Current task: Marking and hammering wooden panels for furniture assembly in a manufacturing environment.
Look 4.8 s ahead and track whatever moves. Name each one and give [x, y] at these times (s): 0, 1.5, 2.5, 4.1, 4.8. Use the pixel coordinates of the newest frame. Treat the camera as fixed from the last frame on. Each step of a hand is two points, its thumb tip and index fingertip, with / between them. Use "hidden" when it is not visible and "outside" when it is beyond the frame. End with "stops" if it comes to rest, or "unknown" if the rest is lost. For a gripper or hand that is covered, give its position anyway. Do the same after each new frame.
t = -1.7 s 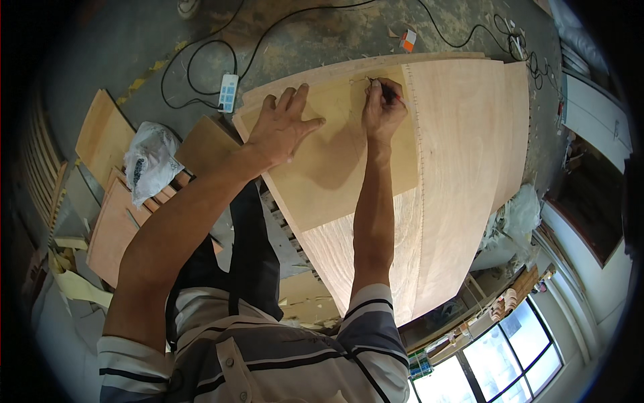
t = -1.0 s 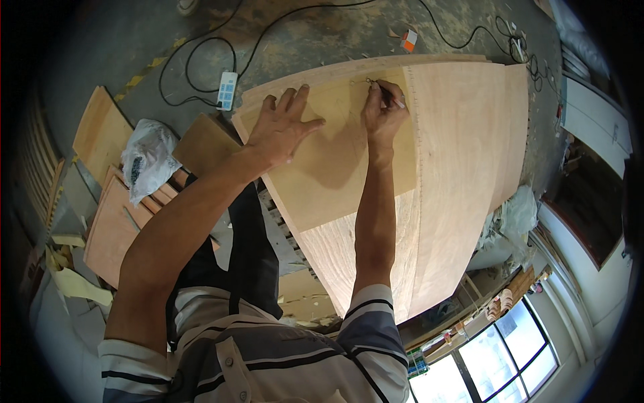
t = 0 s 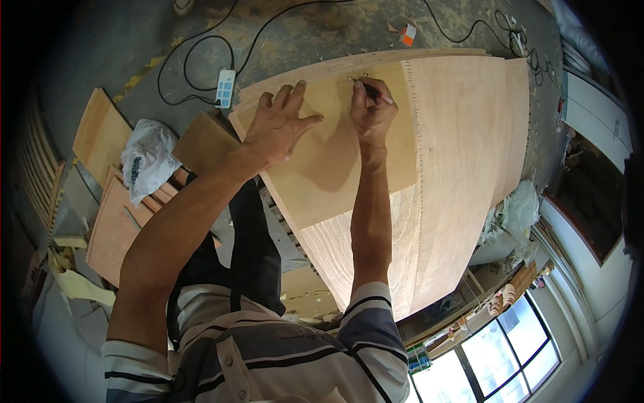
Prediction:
dark marking pen with red end: [374, 92] [393, 200] [392, 199] [379, 203] [364, 230]
left hand: [287, 149]/[320, 118] [277, 144]/[334, 124] [278, 145]/[335, 124] [277, 143]/[335, 124] [276, 141]/[290, 80]
right hand: [361, 84]/[364, 82] [389, 195]/[391, 195] [389, 193]/[391, 194] [376, 197]/[378, 198] [360, 224]/[365, 218]

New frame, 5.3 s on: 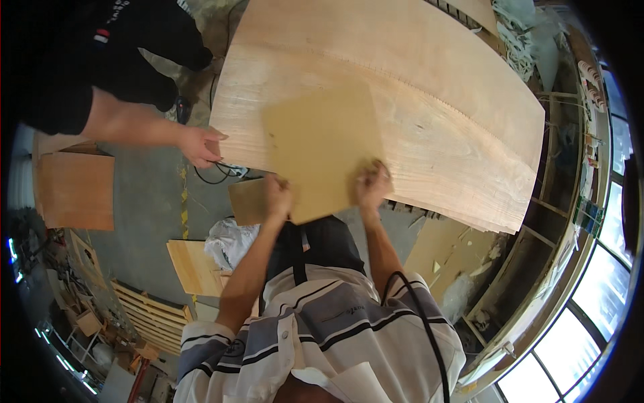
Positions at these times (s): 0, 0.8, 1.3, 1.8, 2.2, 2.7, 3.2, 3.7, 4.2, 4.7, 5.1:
tan square template board: [324, 149] [418, 245] [456, 231] [456, 207] [456, 207] [452, 208] stops
dark marking pen with red end: [376, 169] [446, 275] [468, 265] [468, 242] [469, 244] [462, 252] [461, 250] [462, 248] [459, 252] [457, 256] [462, 253]
left hand: [293, 180]/[285, 176] [384, 257]/[382, 237] [422, 237]/[420, 219] [422, 225]/[424, 207] [420, 240]/[427, 214] [417, 239]/[424, 216] [415, 239]/[420, 219] [411, 239]/[418, 220] stops
right hand: [372, 176]/[382, 166] [444, 271]/[445, 271] [468, 261]/[469, 262] [467, 239]/[470, 238] [468, 240]/[471, 236] [457, 251]/[469, 240] [451, 252]/[464, 243] stops

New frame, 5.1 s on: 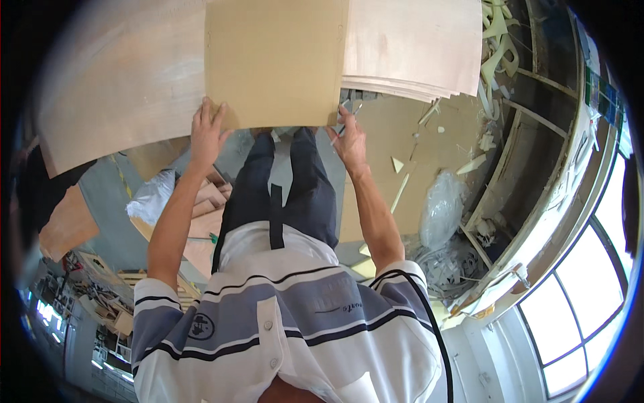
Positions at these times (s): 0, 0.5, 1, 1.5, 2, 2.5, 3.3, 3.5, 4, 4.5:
dark marking pen with red end: [345, 125] [341, 128] [353, 52] [340, 53] [343, 50] [351, 53] [366, 37] [361, 41] [358, 40] [357, 34]
left hand: [229, 131]/[225, 103] [228, 133]/[223, 106] [228, 134]/[222, 107] [228, 135]/[223, 108] [229, 132]/[221, 105] [247, 102]/[245, 87] [258, 80]/[288, 53] [259, 82]/[291, 53] [258, 76]/[291, 54] [259, 74]/[293, 55]
right hand: [326, 130]/[342, 108] [326, 131]/[339, 109] [341, 50]/[355, 38] [339, 50]/[344, 42] [334, 52]/[340, 41] [341, 53]/[347, 39] [366, 29]/[359, 24] [352, 32]/[349, 34] [347, 34]/[347, 36] [345, 33]/[347, 35]

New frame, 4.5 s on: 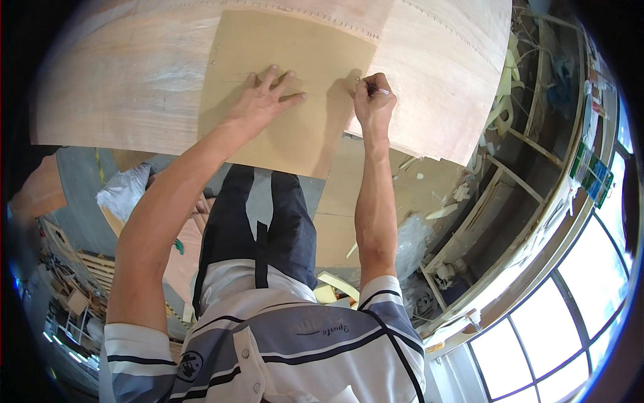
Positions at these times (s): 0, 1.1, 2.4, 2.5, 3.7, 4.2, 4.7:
dark marking pen with red end: [374, 88] [369, 108] [289, 40] [251, 35] [246, 39] [232, 50] [239, 53]
left hand: [262, 105]/[302, 92] [262, 105]/[302, 92] [296, 101]/[306, 86] [296, 94]/[296, 71] [293, 79]/[303, 74] [299, 94]/[298, 82] [293, 84]/[301, 77]
right hand: [363, 83]/[364, 85] [359, 99]/[359, 99] [278, 44]/[280, 43] [239, 40]/[242, 38] [236, 46]/[239, 42] [220, 57]/[221, 53] [230, 61]/[230, 57]

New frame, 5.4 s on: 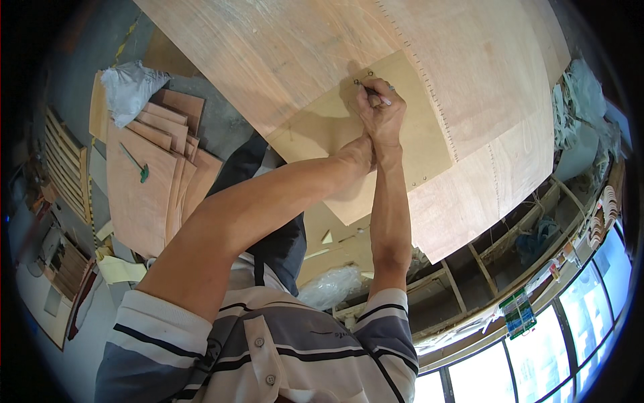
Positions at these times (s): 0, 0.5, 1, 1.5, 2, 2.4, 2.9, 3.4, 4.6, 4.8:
tan square template board: [362, 137] [367, 140] [379, 149] [424, 197] [440, 206] [442, 207] [440, 208] [445, 205] stops
dark marking pen with red end: [373, 93] [373, 178] [370, 232] [414, 255] [429, 257] [437, 254] [429, 257] [426, 259] stops
left hand: [366, 145]/[377, 141] [368, 163]/[391, 155] [334, 156]/[334, 116] [380, 234]/[408, 215] [392, 226]/[414, 220] [399, 218]/[423, 210] [398, 218]/[421, 211] [396, 221]/[417, 212] [391, 215]/[415, 207] [390, 213]/[416, 209]
right hand: [362, 90]/[365, 87] [453, 179]/[455, 166] [373, 222]/[369, 222] [416, 245]/[414, 246] [432, 249]/[434, 253] [439, 248]/[439, 249] [419, 252]/[434, 252] stops

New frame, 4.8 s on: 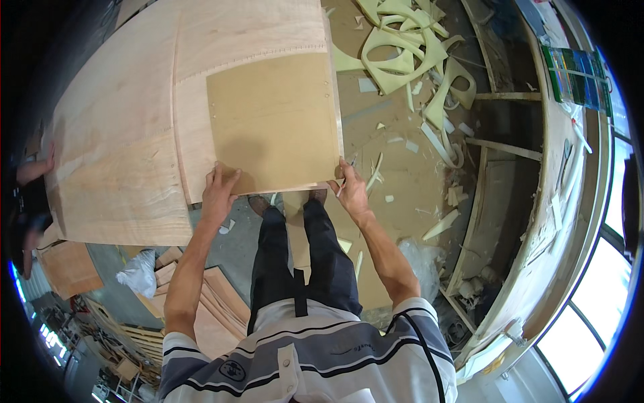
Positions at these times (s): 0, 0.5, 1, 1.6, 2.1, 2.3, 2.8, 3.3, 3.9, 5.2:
dark marking pen with red end: [343, 181] [338, 144] [333, 106] [329, 111] [336, 111] [336, 112] [351, 87] [348, 87] [342, 84] [344, 100]
left hand: [234, 197]/[239, 170] [233, 195]/[238, 170] [243, 180]/[243, 155] [235, 154]/[222, 122] [242, 149]/[244, 109] [251, 135]/[283, 102] [253, 131]/[287, 108] [256, 127]/[286, 106] stops
right hand: [331, 182]/[342, 160] [322, 130]/[347, 113] [312, 114]/[333, 97] [311, 115]/[331, 95] [315, 116]/[333, 109] [316, 115]/[333, 105] [347, 82]/[341, 83] [336, 85]/[338, 84] [332, 83]/[333, 86] [333, 97]/[336, 98]

